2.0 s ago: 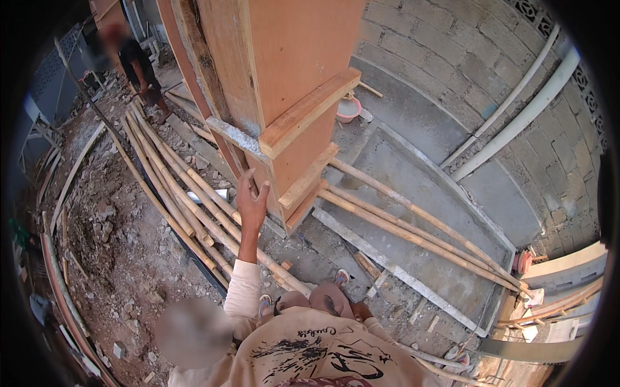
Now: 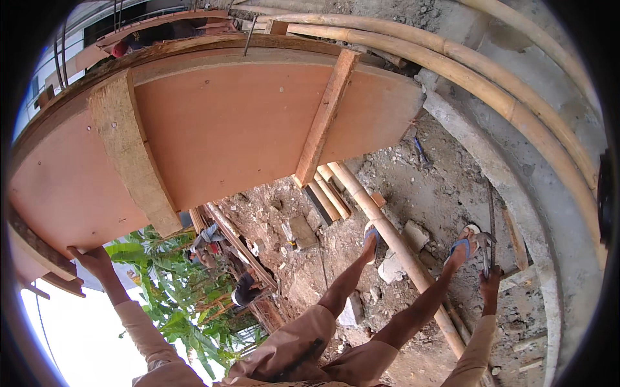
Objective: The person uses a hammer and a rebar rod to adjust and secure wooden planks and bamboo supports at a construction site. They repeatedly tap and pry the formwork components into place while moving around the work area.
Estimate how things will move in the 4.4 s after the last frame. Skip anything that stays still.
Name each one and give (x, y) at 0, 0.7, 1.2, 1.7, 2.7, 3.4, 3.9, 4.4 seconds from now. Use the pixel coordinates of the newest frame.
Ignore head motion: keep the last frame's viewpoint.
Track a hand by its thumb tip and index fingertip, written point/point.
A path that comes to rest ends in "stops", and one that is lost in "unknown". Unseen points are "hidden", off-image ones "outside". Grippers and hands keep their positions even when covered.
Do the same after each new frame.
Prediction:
claw hammer: (486, 257) (397, 349) hidden hidden outside hidden hidden outside
rebar pry rod: (491, 223) (409, 306) outside outside (408, 305) (185, 382) (334, 359) (378, 316)
left hand: (69, 248)/(74, 231) (356, 297)/(365, 291) (353, 267)/(348, 286) (301, 266)/(297, 291) (385, 267)/(388, 298) (255, 203)/(246, 239) (326, 276)/(328, 312) (371, 254)/(365, 286)
right hand: (481, 273)/(487, 268) (385, 368)/(399, 365) outside unknown

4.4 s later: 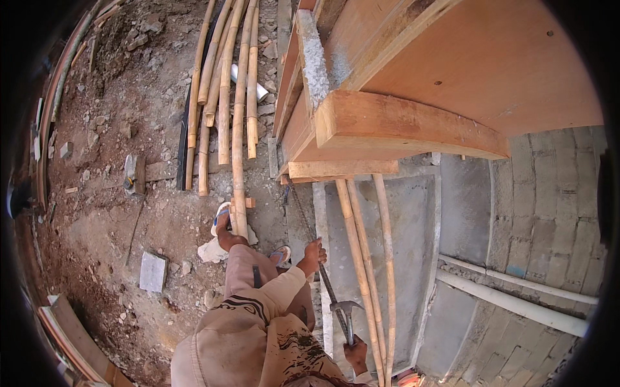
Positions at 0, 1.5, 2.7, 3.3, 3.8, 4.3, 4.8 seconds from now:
claw hammer: (349, 325) (414, 273) (222, 245) (250, 255) (251, 256) (256, 257) (246, 247)
rebar pry rod: (319, 261) (359, 205) (206, 252) (221, 234) (223, 241) (229, 238) (217, 240)
reddish wooden batten: (318, 179) (318, 179) (318, 179) (324, 178) (326, 184) (328, 188) (321, 179)
left hand: (320, 237)/(315, 248) (303, 174)/(315, 177) (192, 217)/(203, 222) (228, 234)/(231, 235) (226, 239)/(230, 239) (234, 240)/(235, 240) (220, 229)/(222, 230)
right hand: (344, 344)/(348, 341) (439, 240)/(407, 233) (236, 256)/(240, 259) (285, 179)/(284, 176) (289, 194)/(288, 193) (295, 201)/(293, 202) (289, 194)/(298, 188)

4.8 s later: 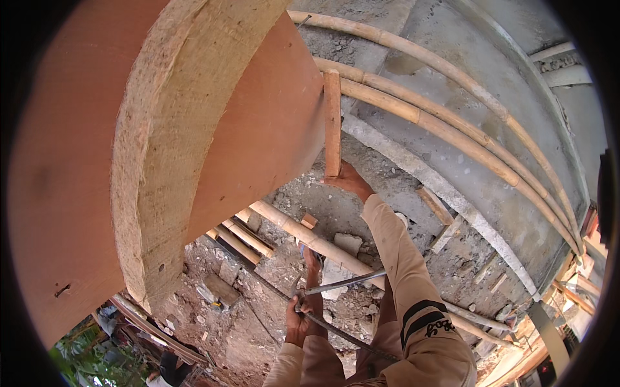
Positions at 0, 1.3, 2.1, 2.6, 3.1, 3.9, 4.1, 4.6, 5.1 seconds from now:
claw hammer: (341, 283) (360, 274) (336, 284) (332, 295) (308, 302) (272, 271) (272, 269) (301, 250) (296, 268)
rebar pry rod: (302, 310) (357, 315) (332, 329) (333, 330) (277, 327) (290, 336) (284, 324) (270, 307) (287, 291)
reddish wooden batten: (332, 124) (520, 249) (439, 254) (362, 225) (298, 279) (268, 272) (270, 263) (281, 190) (311, 239)
left hand: (295, 296)/(299, 293) (313, 295)/(315, 294) (295, 286)/(297, 286) (296, 301)/(300, 300) (285, 311)/(287, 309) (284, 322)/(287, 323) (280, 315)/(281, 316) (271, 308)/(273, 304) (277, 306)/(280, 303)
right hand: (322, 181)/(327, 160) (538, 287)/(542, 272) (449, 282)/(461, 272) (385, 255)/(387, 249) (316, 287)/(321, 285) (284, 293)/(284, 276) (281, 288)/(284, 273) (286, 248)/(289, 222) (301, 293)/(303, 278)

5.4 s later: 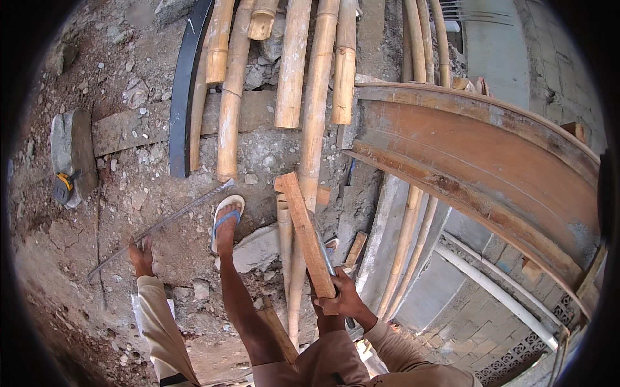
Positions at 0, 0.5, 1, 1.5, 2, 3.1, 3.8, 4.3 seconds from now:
claw hammer: (325, 253) (309, 271) (365, 337) (442, 348) (521, 320) hidden hidden hidden
rebar pry rod: (158, 227) (133, 237) stops
reddish wooden batten: (308, 237) (288, 254) (326, 337) (144, 361) (394, 352) outside outside outside
left hand: (130, 237)/(133, 236) (164, 233)/(166, 230) (339, 329)/(332, 315) (147, 354)/(154, 346) (434, 342)/(423, 296) outside/(347, 365) outside/(401, 369) outside/(383, 360)
right hand: (316, 303)/(320, 278) (302, 322)/(304, 297) (352, 383)/(354, 347) (430, 368)/(436, 351) (507, 338)/(497, 339) unknown

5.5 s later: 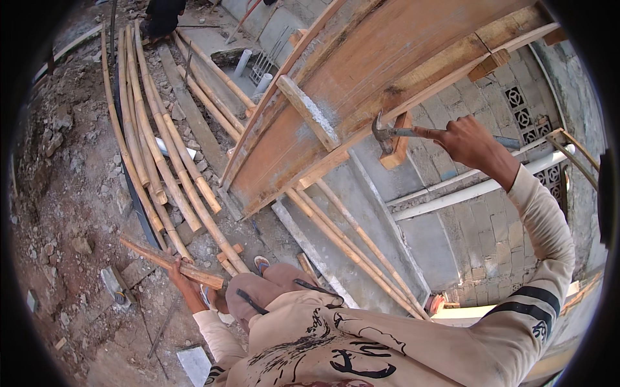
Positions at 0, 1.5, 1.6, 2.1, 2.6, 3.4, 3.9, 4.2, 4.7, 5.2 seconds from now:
claw hammer: (421, 133) (268, 264) (262, 267) (265, 283) (286, 280) (333, 257) (270, 236) (236, 238) (278, 260) (298, 220)
reddish wooden batten: (170, 262) (231, 241) (227, 243) (215, 252) (237, 253) (303, 208) (275, 224) (250, 234) (245, 263) (227, 269)
pale wooden batten: (397, 142) (397, 142) (397, 142) (381, 141) (379, 137) (406, 223) (342, 194) (287, 240) (280, 257) (255, 265)
left hand: (178, 260)/(170, 249) (242, 259)/(239, 227) (237, 259)/(234, 230) (224, 269)/(224, 248) (245, 265)/(242, 244) (307, 225)/(306, 203) (289, 235)/(277, 223) (277, 248)/(255, 221) (281, 275)/(257, 235) (256, 275)/(236, 244)
right hand: (445, 140)/(414, 127) (372, 185)/(364, 183) (386, 161)/(372, 160) (347, 161)/(353, 155) (344, 161)/(348, 155) (394, 265)/(387, 253) (326, 257)/(330, 237) (296, 290)/(302, 251) (280, 266)/(271, 262) (308, 238)/(311, 236)

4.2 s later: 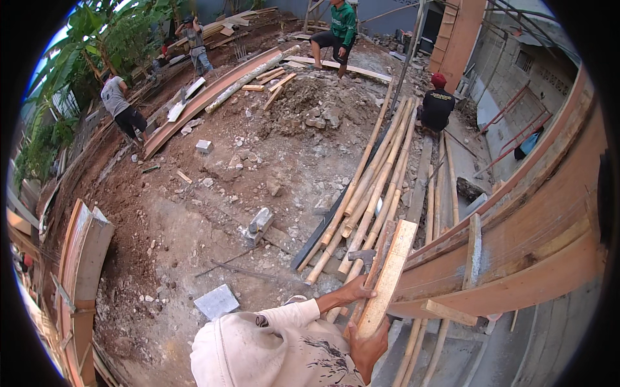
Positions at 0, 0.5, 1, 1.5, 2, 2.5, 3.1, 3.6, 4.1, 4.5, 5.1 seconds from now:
claw hammer: (366, 266) (364, 312) (402, 314) (447, 296) (448, 273) (443, 245) (452, 260) (456, 224) (459, 212) (459, 206) (472, 227)
reddish wooden batten: (374, 274) (353, 277) (341, 270) (306, 266) (272, 268) (267, 261) (269, 262) (263, 266) (263, 265) (265, 264) (260, 268)
pale wooden batten: (388, 279) (372, 284) (357, 276) (320, 264) (285, 262) (281, 256) (284, 259) (276, 261) (278, 260) (278, 260) (273, 263)
left hand: (377, 293)/(383, 276) (359, 303)/(376, 280) (348, 288)/(360, 273) (317, 283)/(321, 271) (284, 279)/(286, 273) (282, 273)/(281, 266) (283, 277)/(280, 270) (277, 279)/(275, 275) (278, 277)/(277, 273) (280, 277)/(277, 274) (274, 281)/(271, 276)
right hand: (350, 324)/(384, 313) (361, 313)/(359, 309) (393, 330)/(396, 334) (455, 308)/(457, 296) (460, 279)/(458, 272) (453, 259)/(451, 245) (454, 272)/(459, 280) (458, 240)/(461, 253) (460, 228)/(466, 246) (463, 217)/(470, 235) (468, 245)/(473, 260)

